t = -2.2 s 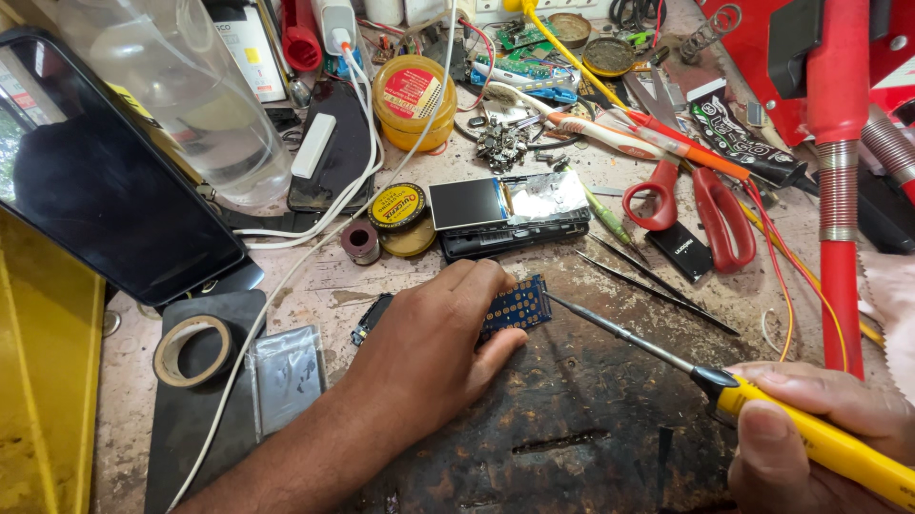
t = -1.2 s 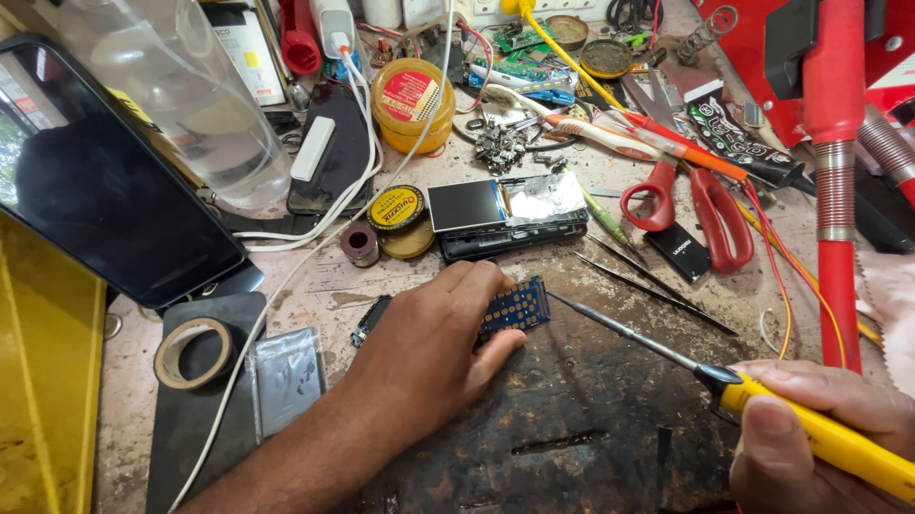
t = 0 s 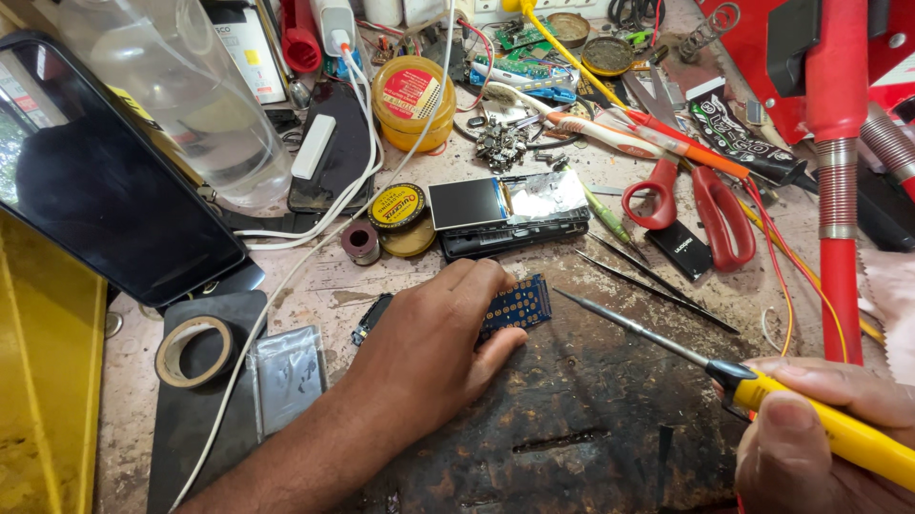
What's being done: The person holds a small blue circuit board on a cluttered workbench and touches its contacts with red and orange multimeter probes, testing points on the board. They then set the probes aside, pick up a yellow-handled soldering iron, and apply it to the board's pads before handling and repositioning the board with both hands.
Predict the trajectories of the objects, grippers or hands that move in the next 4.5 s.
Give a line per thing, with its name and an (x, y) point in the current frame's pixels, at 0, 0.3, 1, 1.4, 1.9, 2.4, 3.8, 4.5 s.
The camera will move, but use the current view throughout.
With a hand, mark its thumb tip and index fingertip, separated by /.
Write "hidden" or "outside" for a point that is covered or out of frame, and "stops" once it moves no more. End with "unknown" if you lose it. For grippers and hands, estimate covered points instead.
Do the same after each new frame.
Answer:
small blue circuit board: (512, 307) (512, 307) (512, 305) (515, 300) (532, 308) (534, 298) (539, 307) (529, 292)
yellow-handled soldering iron: (772, 395) (766, 395) (773, 412) (791, 391) outside outside (757, 14) (757, 14)
left hand: (521, 341)/(503, 289) (521, 339)/(504, 288) (519, 338)/(506, 283) (524, 334)/(510, 279) (534, 340)/(531, 282) (537, 330)/(538, 276) (530, 341)/(550, 248) (522, 322)/(545, 252)
right hand: (782, 400)/(783, 395) (773, 400)/(783, 390) (786, 409)/(802, 404) (820, 373)/(818, 384) outside outside (751, 281)/(720, 214) outside

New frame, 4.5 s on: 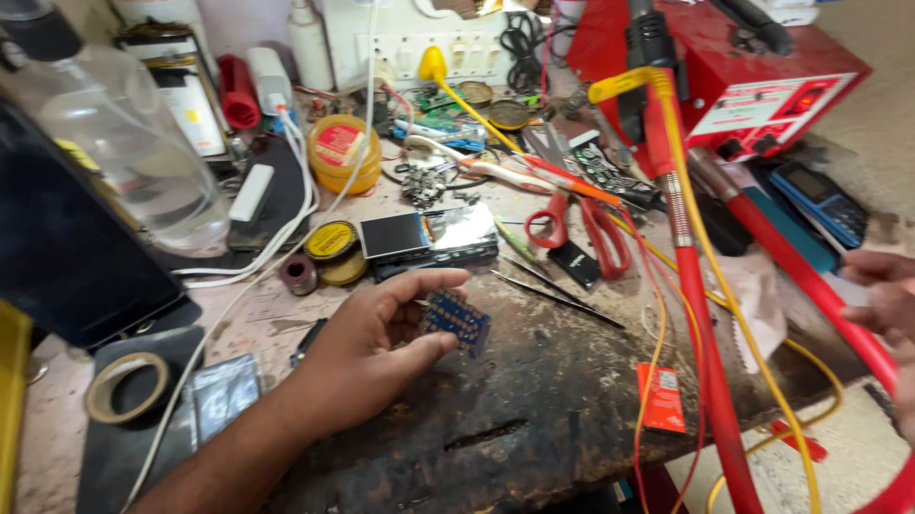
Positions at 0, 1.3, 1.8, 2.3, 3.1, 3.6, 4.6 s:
small blue circuit board: (456, 320) (471, 338) (467, 331) (470, 335) stops
white cleaning cloth: (756, 307) (665, 354) (528, 346) (504, 343) (496, 334) (493, 327) (488, 303)
left hand: (451, 347)/(467, 283) (457, 340)/(439, 255) (493, 376)/(434, 244) (487, 378)/(443, 257) (487, 374)/(447, 264) (486, 368)/(450, 267) (487, 364)/(452, 269)
right hand: (821, 291)/(824, 286) (657, 356)/(663, 338) (546, 359)/(512, 338) (555, 366)/(507, 350) (535, 357)/(487, 338) (533, 353)/(485, 330) (524, 327)/(479, 307)

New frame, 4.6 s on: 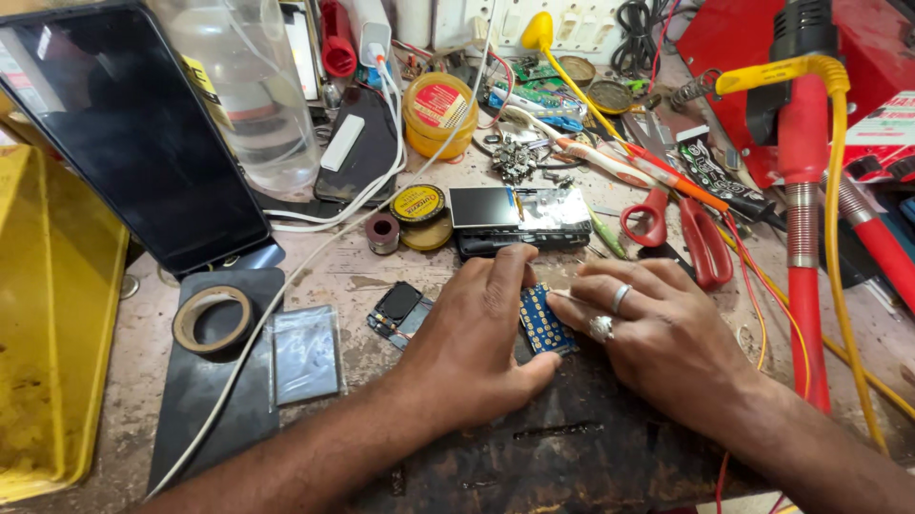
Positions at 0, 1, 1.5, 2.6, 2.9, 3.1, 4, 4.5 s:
white cleaning cloth: (560, 294) (595, 308) (593, 310) (554, 325) (552, 326) (554, 331) (549, 319) (547, 303)
left hand: (549, 356)/(528, 252) (544, 357)/(527, 247) (538, 360)/(528, 230) (528, 358)/(535, 231) (525, 358)/(535, 231) (523, 355)/(533, 232) (520, 351)/(530, 223) (517, 347)/(529, 223)
right hand: (591, 324)/(548, 296) (619, 326)/(590, 306) (608, 326)/(592, 311) (609, 342)/(558, 329) (604, 344)/(552, 328) (619, 352)/(549, 333) (587, 330)/(548, 324) (595, 332)/(550, 321)

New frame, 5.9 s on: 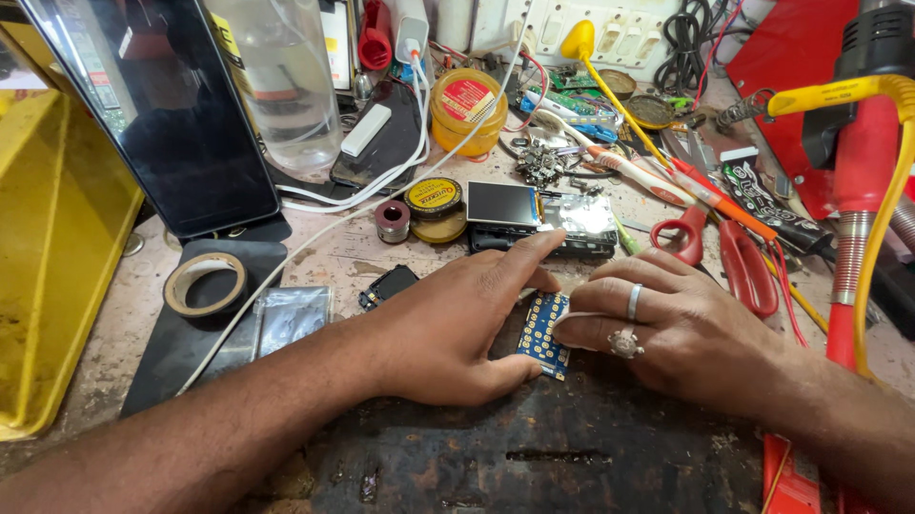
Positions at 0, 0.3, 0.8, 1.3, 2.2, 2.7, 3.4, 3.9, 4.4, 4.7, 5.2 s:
white cleaning cloth: (562, 317) (565, 327) (564, 321) (562, 320) (555, 331) (557, 320) (560, 336) (564, 334) (560, 300) (563, 300) (558, 325)
right hand: (605, 362)/(565, 339) (618, 366)/(562, 340) (614, 363)/(548, 332) (612, 355)/(553, 339) (599, 365)/(550, 343) (604, 362)/(551, 343) (599, 377)/(549, 350) (605, 377)/(554, 351) (593, 347)/(557, 326) (599, 341)/(557, 322) (590, 348)/(555, 334)

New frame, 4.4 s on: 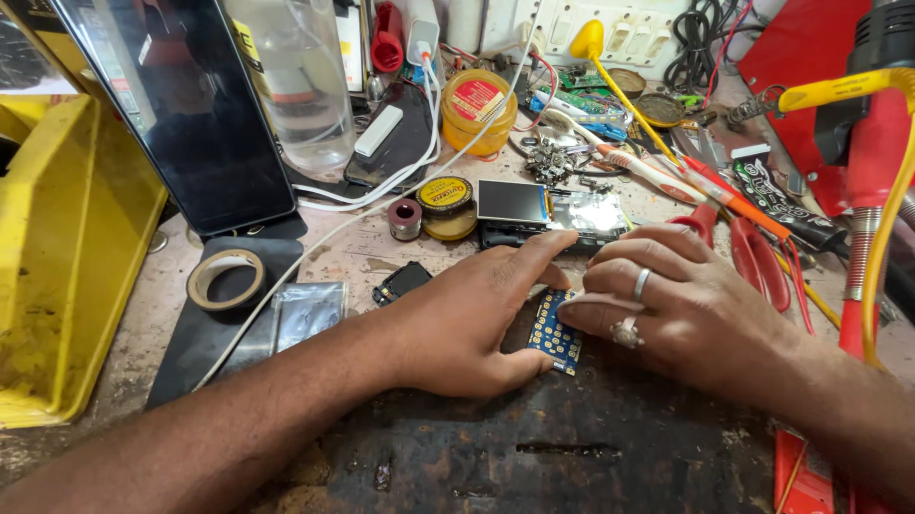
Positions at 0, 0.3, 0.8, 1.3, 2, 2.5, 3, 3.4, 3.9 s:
white cleaning cloth: (570, 298) (573, 298) (568, 323) (570, 310) (572, 290) (574, 285) (594, 288) (588, 303) (601, 308)
left hand: (543, 368)/(570, 235) (544, 367)/(571, 236) (542, 365)/(568, 238) (539, 363)/(565, 236) (539, 370)/(566, 226) (544, 372)/(570, 233) (576, 404)/(550, 226) (570, 374)/(548, 257) (540, 351)/(532, 243)
right hand: (603, 345)/(567, 324) (610, 339)/(567, 320) (601, 346)/(565, 332) (610, 339)/(569, 329) (602, 339)/(573, 318) (605, 332)/(567, 314) (619, 306)/(593, 292) (611, 317)/(586, 305) (614, 321)/(601, 304)

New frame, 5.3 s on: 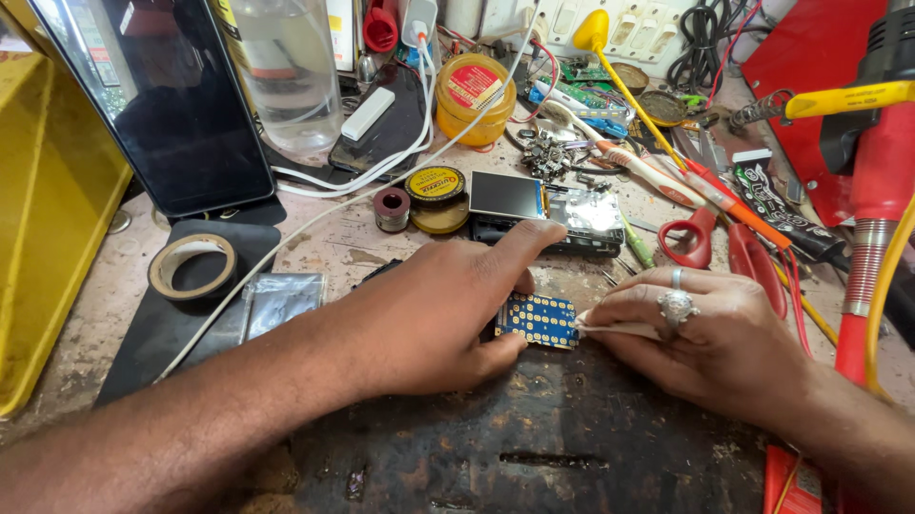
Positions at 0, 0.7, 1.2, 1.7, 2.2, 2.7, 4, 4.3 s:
white cleaning cloth: (608, 327) (604, 330) (561, 319) (573, 321) (569, 323) (555, 321) (552, 317) (567, 322)
left hand: (520, 347)/(555, 224) (518, 348)/(545, 229) (524, 346)/(549, 225) (519, 344)/(539, 237) (515, 347)/(537, 238) (512, 349)/(534, 237) (517, 345)/(534, 228) (520, 343)/(533, 222)
right hand: (601, 339)/(594, 321) (600, 342)/(590, 324) (601, 348)/(564, 323) (615, 349)/(564, 328) (615, 345)/(566, 329) (596, 343)/(561, 327) (593, 338)/(551, 323) (606, 343)/(561, 327)

